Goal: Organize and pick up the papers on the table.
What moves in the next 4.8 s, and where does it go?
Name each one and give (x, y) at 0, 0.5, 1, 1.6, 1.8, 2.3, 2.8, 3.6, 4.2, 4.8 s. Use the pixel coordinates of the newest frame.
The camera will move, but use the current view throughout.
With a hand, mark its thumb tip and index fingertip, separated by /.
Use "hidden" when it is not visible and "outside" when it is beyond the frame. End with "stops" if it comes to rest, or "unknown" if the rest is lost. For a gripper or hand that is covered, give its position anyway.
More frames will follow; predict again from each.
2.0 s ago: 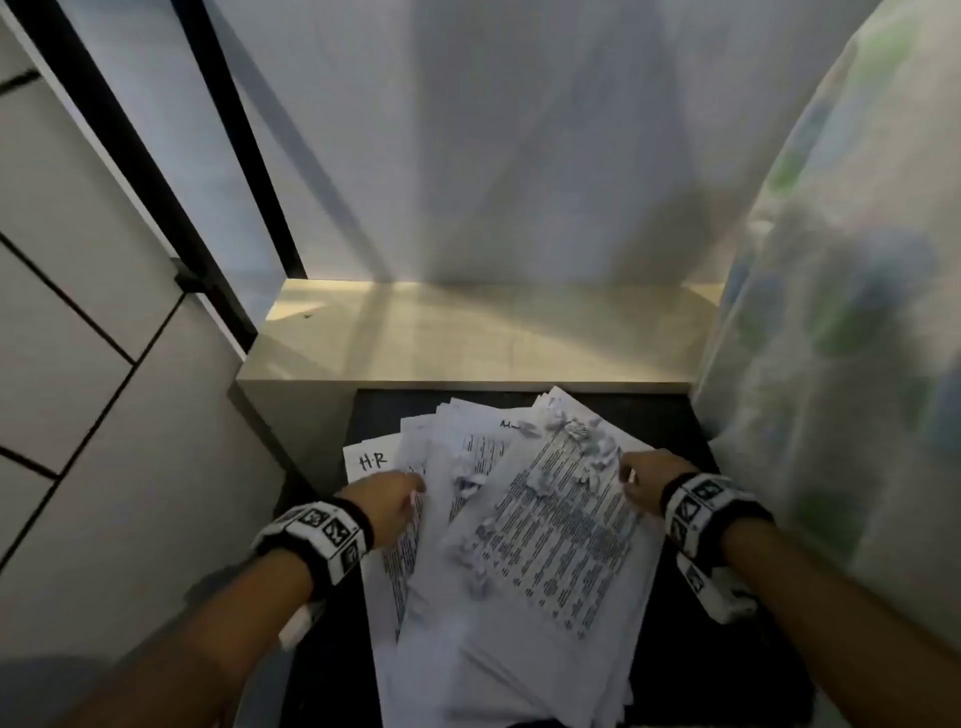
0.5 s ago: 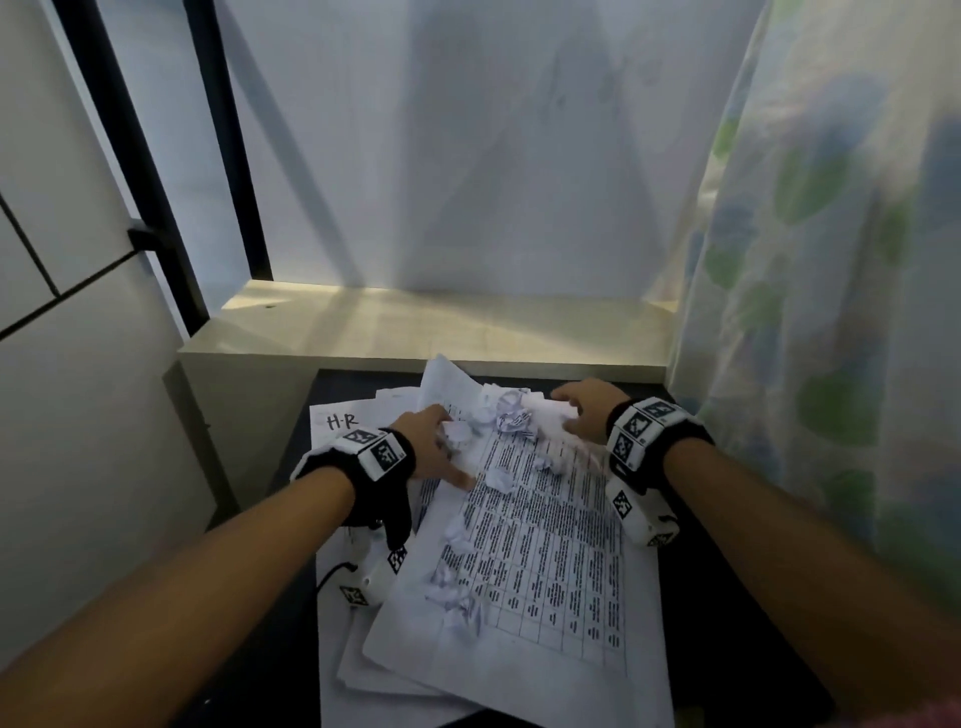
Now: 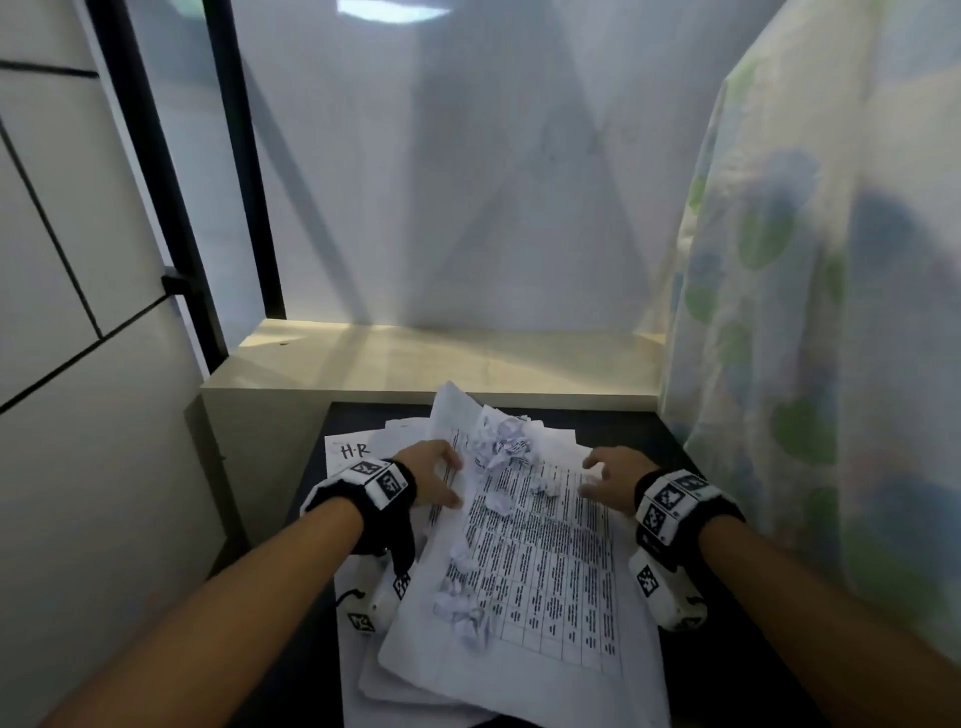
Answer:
stack of printed papers: (526, 570) (525, 543) (510, 428) (522, 358) (511, 335) (487, 356) (506, 349) (535, 368) (546, 284) (537, 268)
left hand: (461, 503)/(455, 468) (467, 459)/(473, 448) (437, 373)/(458, 352) (449, 329)/(478, 311) (430, 329)/(461, 325) (391, 379)/(436, 372) (377, 518)/(332, 481) (388, 463)/(384, 458) (380, 352)/(392, 317) (416, 340)/(390, 318)
right hand: (576, 487)/(587, 464) (573, 475)/(572, 443) (585, 456)/(604, 415) (561, 323)/(579, 310) (570, 304)/(578, 286) (531, 341)/(559, 339) (559, 378)/(556, 380) (592, 395)/(594, 384) (590, 330)/(585, 331) (586, 318)/(584, 306)

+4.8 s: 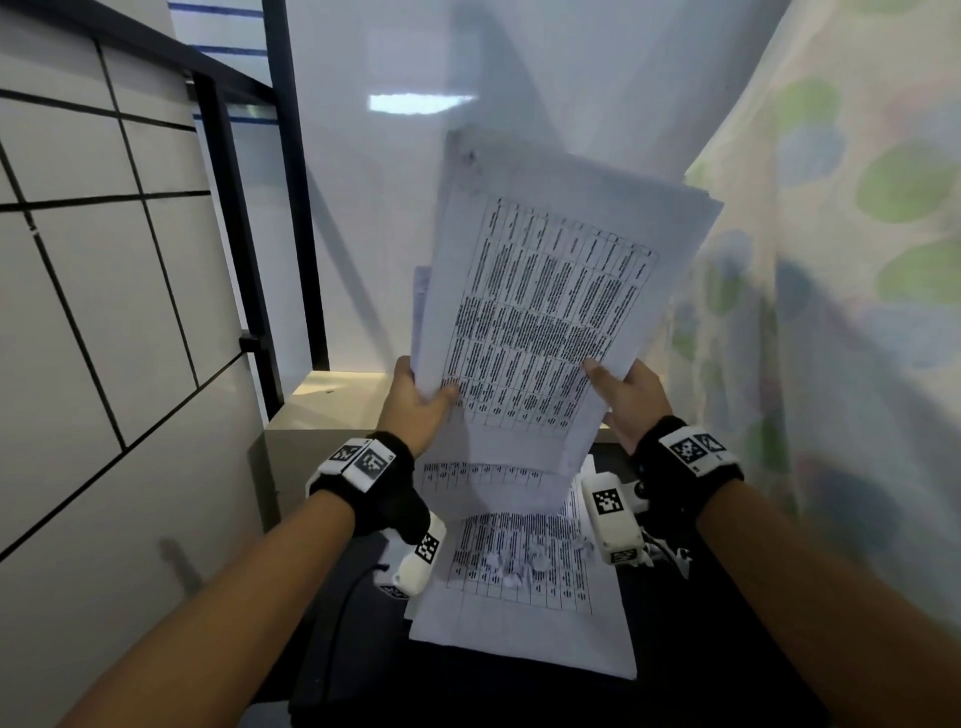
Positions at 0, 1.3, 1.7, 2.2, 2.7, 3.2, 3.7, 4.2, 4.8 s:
stack of printed papers: (544, 323) (584, 365) (606, 369) (630, 338) (588, 331) (532, 355) (488, 400) (464, 408) (469, 421)
left hand: (453, 380)/(433, 364) (486, 517)/(444, 484) (480, 507)/(459, 488) (493, 433)/(497, 433) (459, 384)/(457, 371) (465, 383)/(435, 354) (439, 400)/(400, 358) (402, 355)/(381, 338) (399, 394)/(386, 375)
right hand: (584, 360)/(582, 350) (630, 384)/(634, 374) (652, 386)/(657, 379) (673, 367)/(711, 335) (627, 359)/(633, 350) (563, 384)/(576, 364) (519, 408)/(529, 393) (499, 388)/(518, 381) (524, 396)/(553, 363)

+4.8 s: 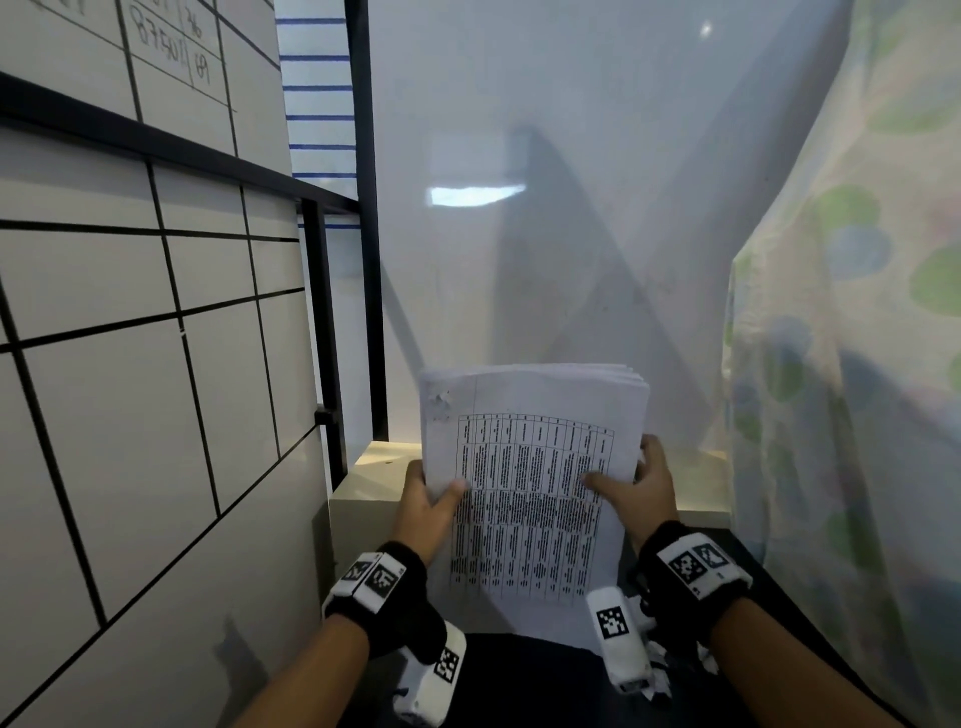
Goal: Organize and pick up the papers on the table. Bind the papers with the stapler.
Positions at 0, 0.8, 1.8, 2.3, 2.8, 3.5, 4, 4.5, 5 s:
stack of printed papers: (530, 503) (529, 518) (529, 508) (528, 508) (532, 510) (538, 519) (541, 523) (548, 532) (547, 548)
black stapler: hidden hidden hidden (799, 660) (770, 564) (596, 375) (587, 394) (579, 410) (604, 407)
left hand: (464, 474)/(453, 456) (438, 444)/(460, 426) (455, 410)/(450, 397) (456, 411)/(447, 399) (457, 413)/(447, 394) (493, 445)/(500, 435) (507, 453)/(520, 434) (539, 472)/(540, 436) (551, 480)/(555, 452)
right hand: (584, 479)/(612, 447) (589, 486)/(590, 458) (631, 526)/(649, 491) (791, 700)/(818, 642) (754, 586)/(775, 587) (534, 375)/(569, 351) (525, 380)/(540, 379) (520, 389)/(537, 393) (546, 402)/(560, 424)

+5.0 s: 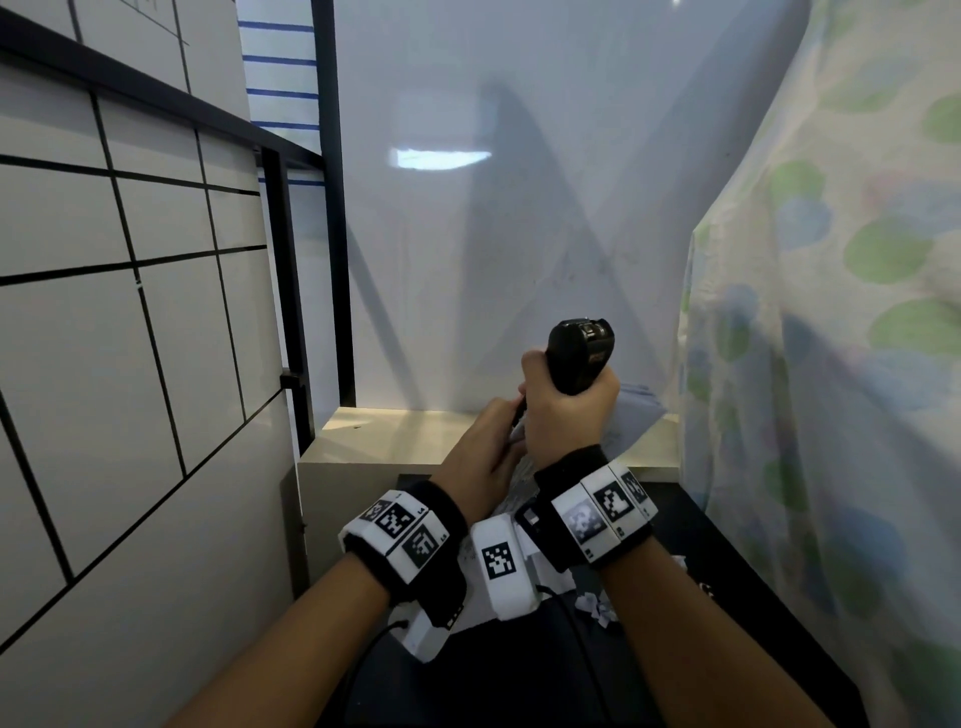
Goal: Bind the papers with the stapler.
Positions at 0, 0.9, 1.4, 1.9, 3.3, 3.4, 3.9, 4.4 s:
stack of printed papers: (518, 492) (522, 494) (530, 512) (537, 492) (488, 516) (482, 538) (472, 577) (462, 579)
black stapler: (575, 357) (580, 354) (734, 439) hidden hidden hidden hidden hidden
left hand: (523, 429)/(526, 406) (523, 418)/(525, 395) (489, 389)/(492, 364) (485, 369)/(490, 339) (420, 565)/(414, 550) (411, 578)/(404, 571) (408, 603)/(388, 595) (395, 608)/(378, 599)
right hand: (522, 353)/(534, 374) (534, 332)/(541, 350) (711, 412)/(727, 418) (725, 588)/(768, 577) (567, 563)/(560, 552) (556, 577)/(552, 569) (535, 620)/(539, 579) (527, 610)/(526, 569)

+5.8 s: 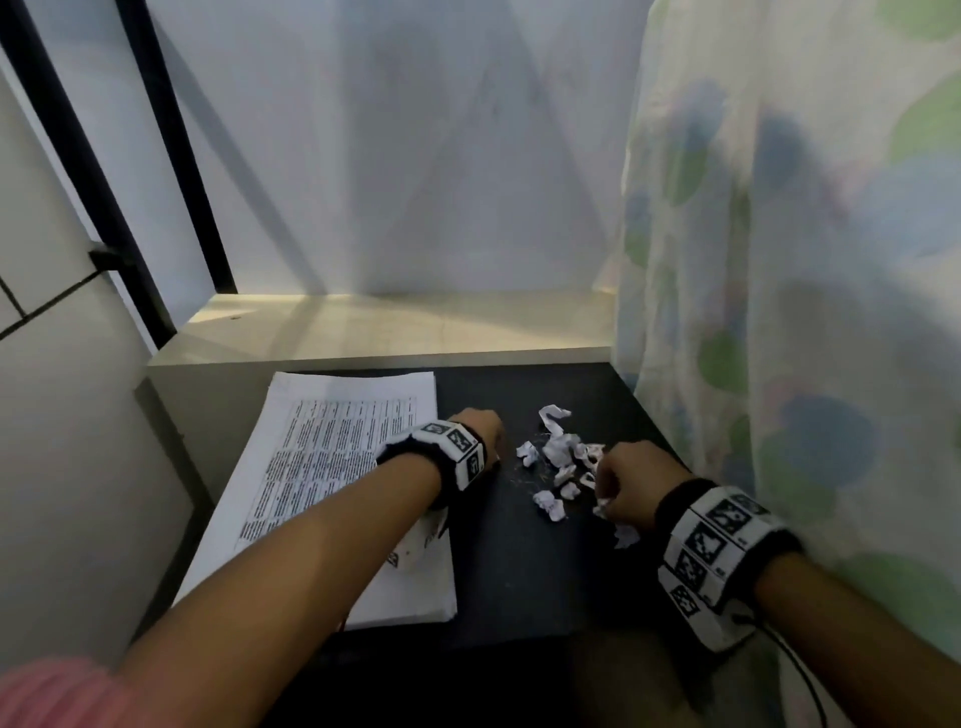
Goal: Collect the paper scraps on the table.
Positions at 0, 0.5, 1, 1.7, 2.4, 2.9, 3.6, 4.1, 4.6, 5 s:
large crumpled paper scrap: (557, 434) (557, 434) (546, 414) (565, 417) stops
crumpled white paper scrap: (551, 504) (575, 477) hidden hidden hidden hidden hidden hidden hidden hidden
loose metal staples: hidden (531, 476) (531, 476) (529, 487) (539, 504) (539, 504) (539, 504) (539, 504) (531, 512) (540, 522)
left hand: (494, 459)/(491, 451) (520, 454)/(520, 445) (498, 434)/(504, 407) (505, 473)/(522, 474) (499, 479)/(503, 465) unknown
right hand: (599, 508)/(593, 495) (580, 486)/(573, 479) (550, 454)/(541, 443) (549, 487)/(544, 482) (571, 490)/(551, 476) (583, 499)/(574, 496) (582, 512)/(567, 511) (555, 496)/(545, 489) (565, 507)/(544, 494) (543, 514)/(540, 499)

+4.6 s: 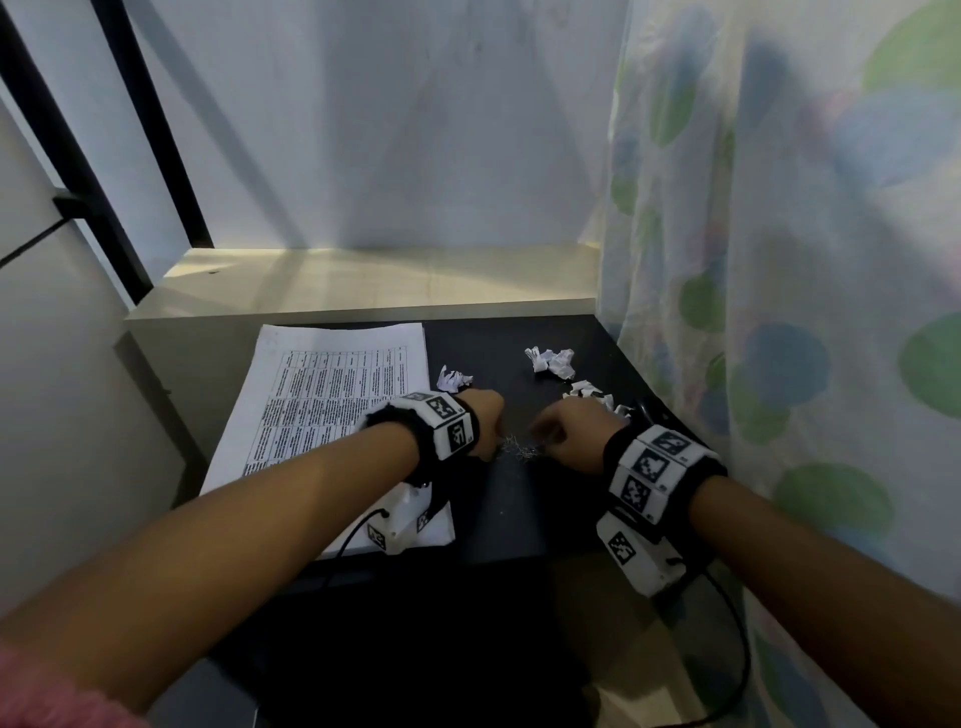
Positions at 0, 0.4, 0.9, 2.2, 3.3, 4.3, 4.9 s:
loose metal staples: (521, 447) (529, 456) (521, 451) (548, 446) (582, 430) (597, 425) (587, 436)
left hand: (487, 449)/(486, 435) (529, 488)/(505, 454) (507, 467)/(487, 443) (531, 456)/(532, 444) (548, 463)/(548, 450) (559, 473)/(562, 458) (557, 464)/(554, 444)
right hand: (552, 443)/(532, 433) (532, 450)/(528, 438) (533, 450)/(534, 446) (562, 430)/(555, 429) (588, 435)/(585, 437) (596, 432)/(599, 430) (587, 447)/(584, 451)

